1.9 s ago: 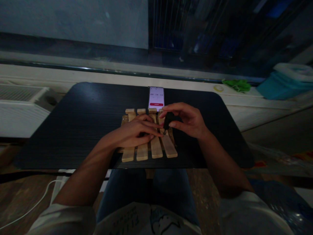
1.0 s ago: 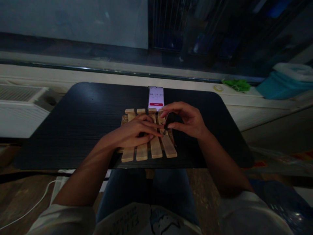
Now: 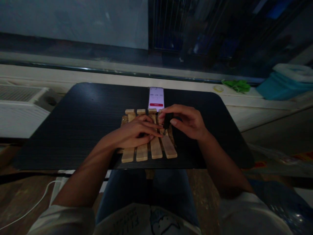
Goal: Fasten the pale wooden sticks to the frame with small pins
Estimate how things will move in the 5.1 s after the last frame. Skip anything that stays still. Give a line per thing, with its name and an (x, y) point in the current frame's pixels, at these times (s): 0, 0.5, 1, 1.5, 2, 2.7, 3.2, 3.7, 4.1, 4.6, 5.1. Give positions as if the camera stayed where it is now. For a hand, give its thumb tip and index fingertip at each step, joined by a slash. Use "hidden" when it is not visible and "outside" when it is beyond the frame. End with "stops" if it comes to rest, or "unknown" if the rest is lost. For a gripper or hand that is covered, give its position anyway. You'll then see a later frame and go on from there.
right hand: (170, 122)/(161, 112) (167, 125)/(160, 110) (166, 128)/(161, 111) (166, 129)/(161, 111) (165, 129)/(162, 110) (169, 123)/(159, 114) (167, 127)/(160, 112) (166, 129)/(160, 112) (166, 130)/(160, 112) (165, 129)/(159, 117) (169, 122)/(159, 111)

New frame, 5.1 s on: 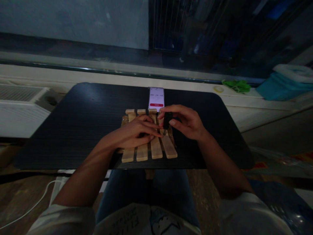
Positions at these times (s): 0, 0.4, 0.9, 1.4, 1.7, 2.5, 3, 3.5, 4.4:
right hand: (169, 122)/(159, 111) (167, 125)/(160, 113) (165, 127)/(160, 113) (165, 128)/(161, 112) (165, 129)/(160, 113) (171, 121)/(161, 113) (169, 125)/(162, 115) (168, 128)/(165, 115) (170, 124)/(159, 114)

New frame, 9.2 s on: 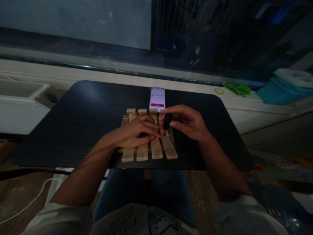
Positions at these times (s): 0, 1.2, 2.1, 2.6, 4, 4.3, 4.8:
right hand: (169, 125)/(163, 112) (166, 130)/(162, 117) (167, 125)/(163, 112) (165, 129)/(162, 117) (168, 129)/(166, 115) (166, 129)/(164, 119) (172, 125)/(165, 116)

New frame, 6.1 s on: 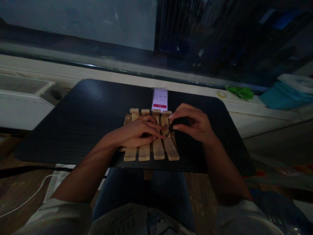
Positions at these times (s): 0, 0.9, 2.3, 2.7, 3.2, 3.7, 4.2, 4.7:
right hand: (171, 129)/(168, 119) (173, 130)/(171, 117) (173, 129)/(172, 115) (171, 127)/(170, 117) (176, 126)/(170, 112) (173, 130)/(174, 116) (171, 129)/(169, 119) (176, 126)/(169, 111)

